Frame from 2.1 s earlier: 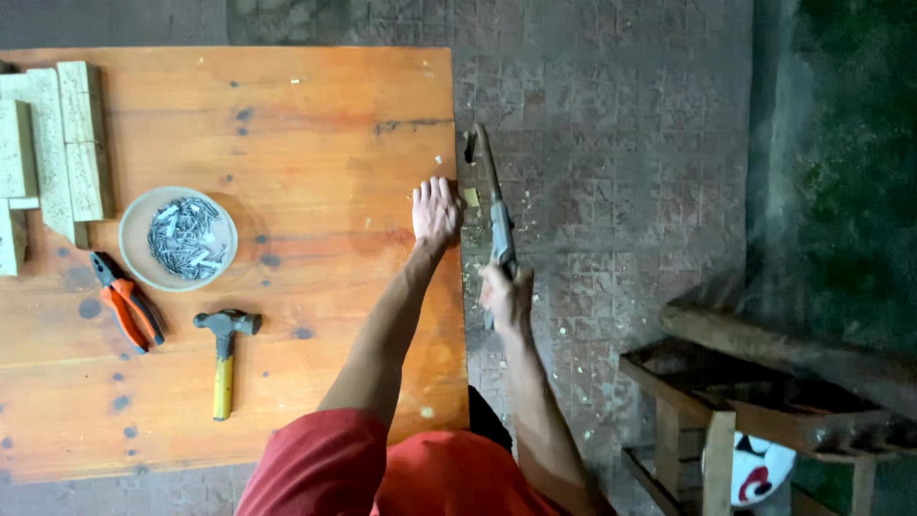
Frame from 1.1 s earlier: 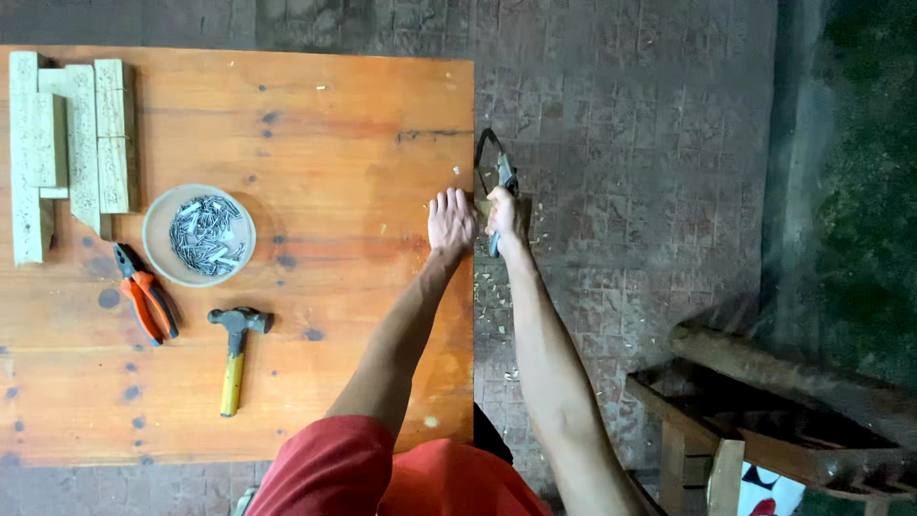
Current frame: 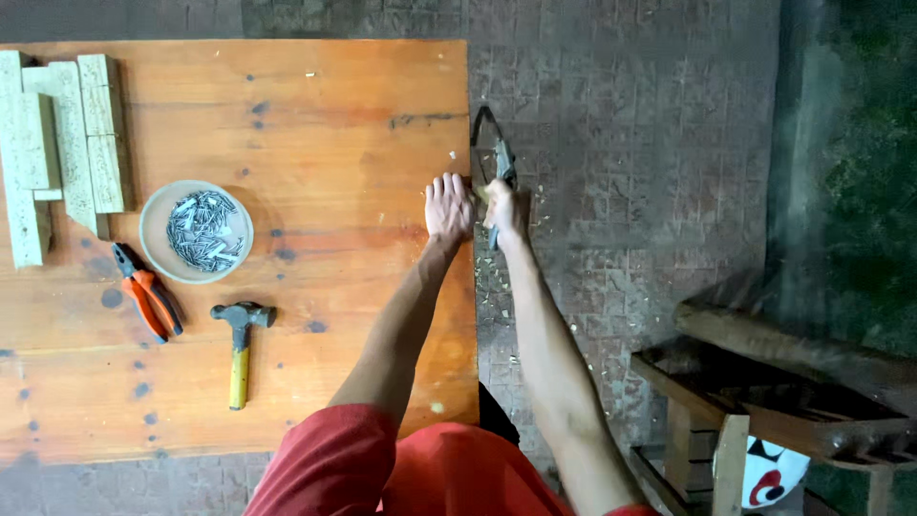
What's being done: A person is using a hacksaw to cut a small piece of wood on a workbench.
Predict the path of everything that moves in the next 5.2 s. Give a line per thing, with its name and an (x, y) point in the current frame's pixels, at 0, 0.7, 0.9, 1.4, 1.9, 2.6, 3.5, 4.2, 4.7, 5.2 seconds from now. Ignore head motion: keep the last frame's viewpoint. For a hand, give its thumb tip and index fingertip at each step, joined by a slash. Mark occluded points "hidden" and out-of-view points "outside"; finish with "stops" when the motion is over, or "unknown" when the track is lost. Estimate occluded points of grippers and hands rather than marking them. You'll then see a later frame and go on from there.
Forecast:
hacksaw with grey handle: (502, 162) (520, 211) (521, 212) (504, 171) (514, 203) (520, 217) (521, 238) (520, 229) (515, 232) (514, 189)
right hand: (486, 184)/(494, 203) (501, 254)/(513, 280) (504, 257)/(516, 282) (490, 206)/(492, 223) (498, 241)/(504, 260) (504, 266)/(506, 281) (500, 292)/(503, 314) (506, 279)/(509, 306) (497, 286)/(498, 304) (490, 231)/(498, 252)

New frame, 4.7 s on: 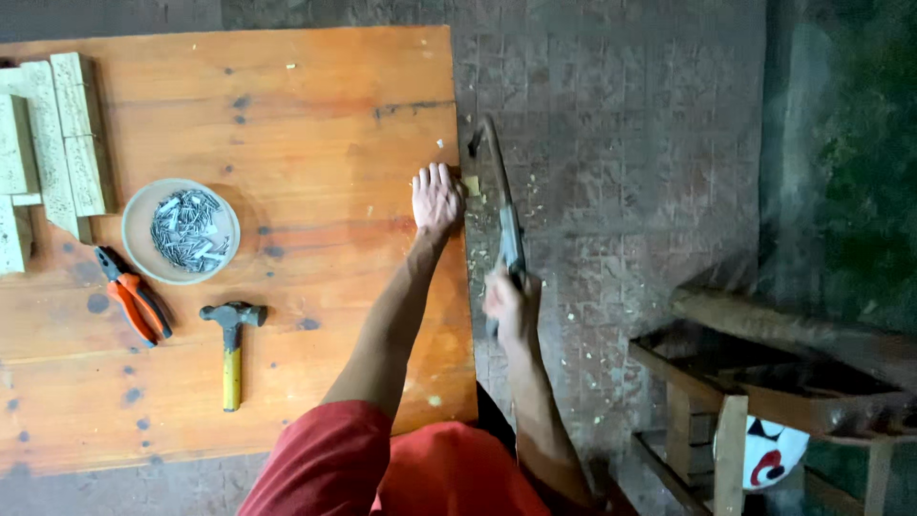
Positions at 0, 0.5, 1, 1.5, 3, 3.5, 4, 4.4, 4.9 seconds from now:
hacksaw with grey handle: (506, 218) (503, 174) (533, 238) (519, 238) (542, 265) (538, 274) (524, 278) (519, 277) (510, 272)
small piece of wood: (466, 186) (470, 189) (464, 187) (464, 186) (459, 209) (461, 213) (467, 209) stops
left hand: (457, 188)/(445, 175) (461, 189)/(449, 172) (455, 186)/(444, 175) (455, 186)/(445, 175) (454, 225)/(449, 208) (448, 232)/(451, 207) (458, 213)/(458, 202) (462, 208)/(454, 202) (456, 204)/(448, 200)
right hand: (490, 273)/(491, 292) (481, 218)/(490, 240) (514, 302)/(522, 330) (501, 308)/(512, 331) (526, 329)/(537, 354) (521, 340)/(531, 365) (510, 344)/(522, 375) (506, 345)/(517, 374) (495, 342)/(508, 374)

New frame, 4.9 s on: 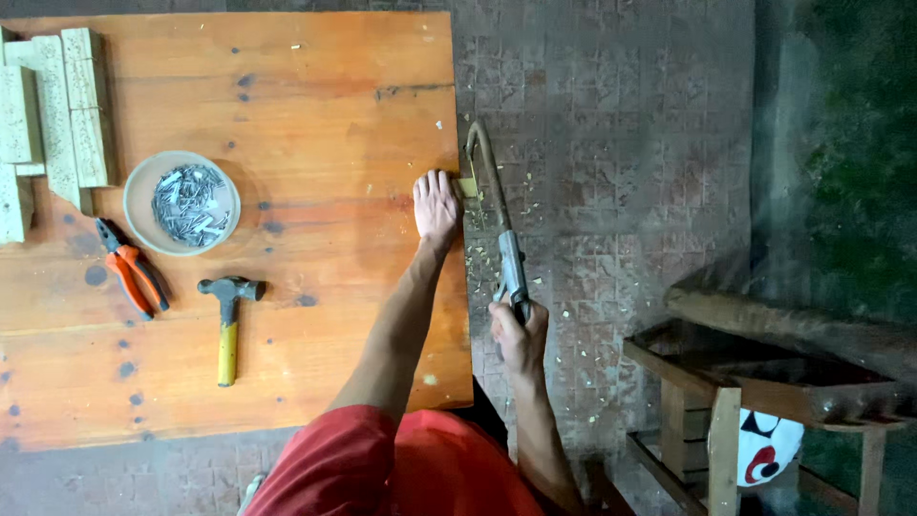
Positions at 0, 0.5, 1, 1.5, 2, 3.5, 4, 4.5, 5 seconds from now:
hacksaw with grey handle: (504, 235) (492, 199) (500, 194) (491, 166) (513, 230) (507, 238) (498, 172) (495, 160) (488, 169)
right hand: (490, 304)/(501, 335) (476, 256)/(484, 279) (480, 245)/(488, 264) (476, 206)/(479, 221) (496, 296)/(507, 326) (493, 306)/(501, 328) (477, 218)/(481, 234) (477, 203)/(485, 222) (472, 218)/(474, 233)

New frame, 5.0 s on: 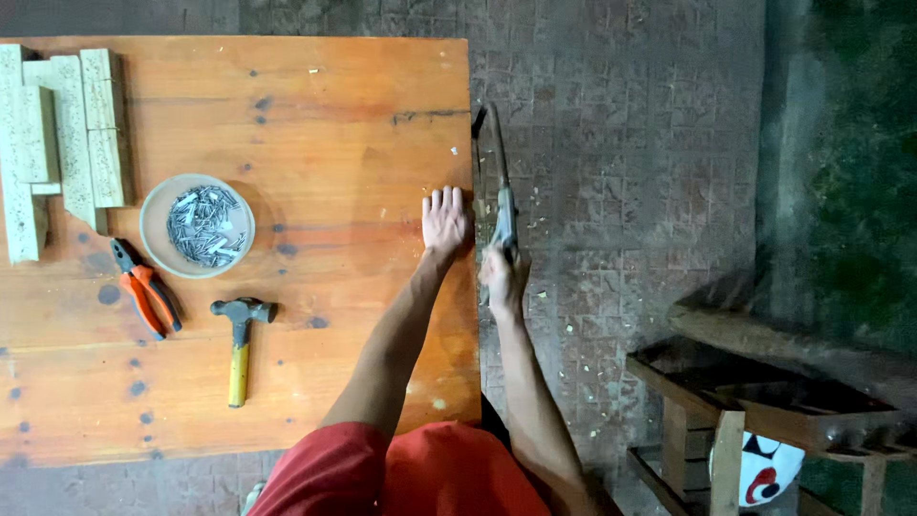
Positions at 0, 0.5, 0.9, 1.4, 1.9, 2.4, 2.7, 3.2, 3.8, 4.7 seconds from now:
hacksaw with grey handle: (503, 199) (513, 266) (515, 249) (512, 254) (514, 265) (513, 219) (499, 177) (508, 181) (500, 185) (509, 242)
right hand: (485, 247)/(487, 262) (498, 333)/(506, 359) (500, 304)/(508, 340) (498, 305)/(497, 343) (499, 322)/(496, 359) (505, 242)/(504, 266) (490, 199)/(489, 214) (500, 205)/(501, 229) (488, 221)/(488, 239) (495, 284)/(495, 309)

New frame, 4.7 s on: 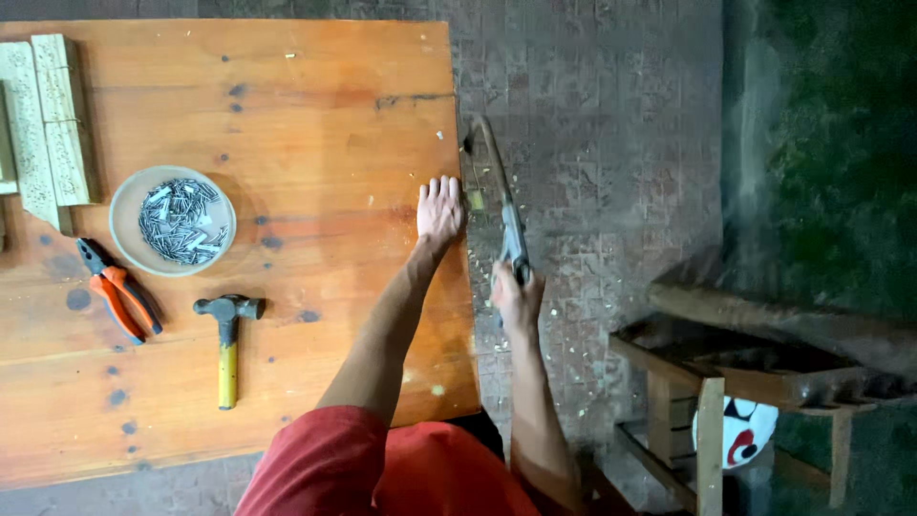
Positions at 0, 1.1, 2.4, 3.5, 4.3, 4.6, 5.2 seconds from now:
hacksaw with grey handle: (507, 216) (501, 169) (516, 239) (498, 182) (512, 213) (491, 155) (504, 197)
right hand: (495, 259)/(497, 284) (490, 202)/(487, 220) (507, 294)/(509, 324) (485, 227)/(487, 246) (501, 256)/(502, 286) (480, 182)/(480, 201) (491, 233)/(497, 259)

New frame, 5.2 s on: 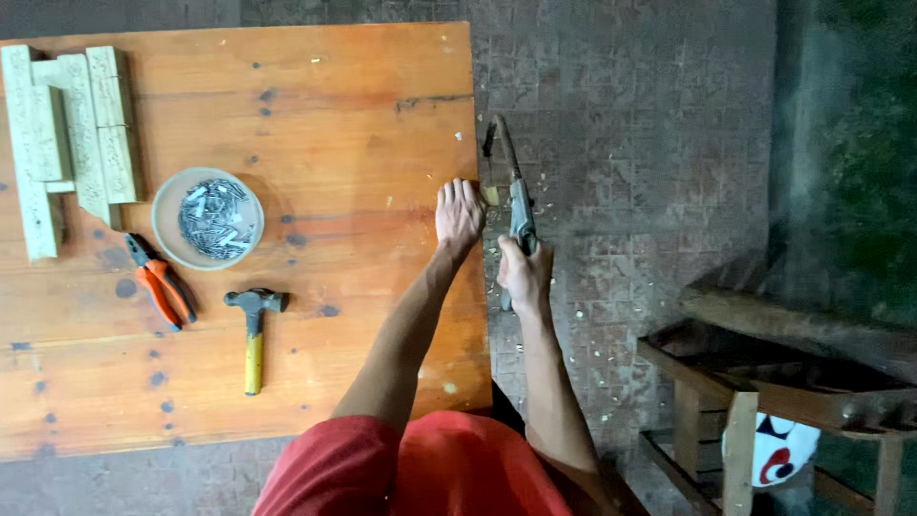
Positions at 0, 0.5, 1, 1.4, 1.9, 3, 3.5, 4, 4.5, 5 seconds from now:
hacksaw with grey handle: (516, 201) (511, 158) (519, 177) (512, 165) (520, 200) (517, 238) (519, 192) stops
left hand: (479, 200)/(468, 192) (482, 203)/(470, 191) (482, 208)/(474, 199) (482, 211)/(473, 200) (484, 215)/(475, 203) (476, 191)/(464, 171) (479, 193)/(468, 180) (481, 193)/(471, 182) (482, 198)/(472, 186) (487, 206)/(476, 190)
right hand: (502, 236)/(507, 262) (502, 177)/(502, 196) (503, 208)/(502, 227) (507, 195)/(507, 209) (506, 238)/(505, 255) (505, 294)/(507, 327) (511, 225)/(514, 243) (502, 222)/(503, 241) (508, 224)/(508, 244) (504, 228)/(504, 253)

